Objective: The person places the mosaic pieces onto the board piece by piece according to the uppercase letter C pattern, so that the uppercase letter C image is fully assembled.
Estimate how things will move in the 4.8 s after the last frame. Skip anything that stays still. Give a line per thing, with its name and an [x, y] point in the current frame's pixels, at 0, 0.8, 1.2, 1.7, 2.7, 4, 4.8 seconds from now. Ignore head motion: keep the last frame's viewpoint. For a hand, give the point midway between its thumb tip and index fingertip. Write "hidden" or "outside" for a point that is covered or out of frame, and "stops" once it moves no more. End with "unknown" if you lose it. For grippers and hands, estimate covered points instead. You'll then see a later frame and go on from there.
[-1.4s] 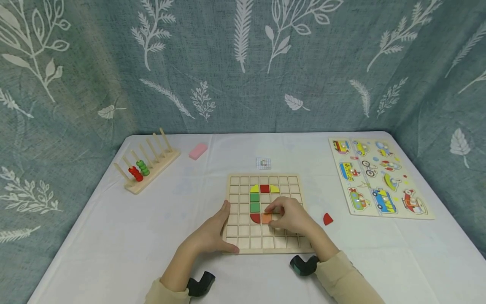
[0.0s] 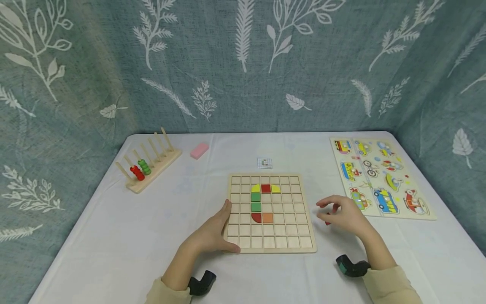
red quarter-circle mosaic piece: hidden [329, 218] [328, 218] [329, 218] [327, 214] [296, 214] [281, 218]
right hand: [306, 209] [315, 217] [314, 220] [318, 219] [315, 215] [286, 214] [271, 217]

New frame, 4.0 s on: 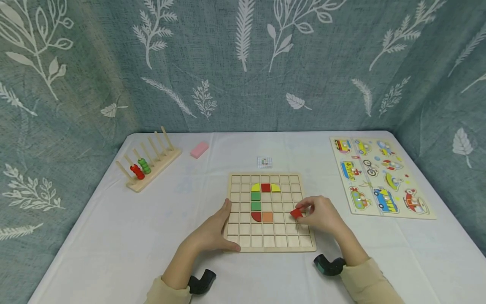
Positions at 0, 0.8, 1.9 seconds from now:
red quarter-circle mosaic piece: [296, 213] [281, 217] [278, 216]
right hand: [286, 213] [271, 216] [268, 214]

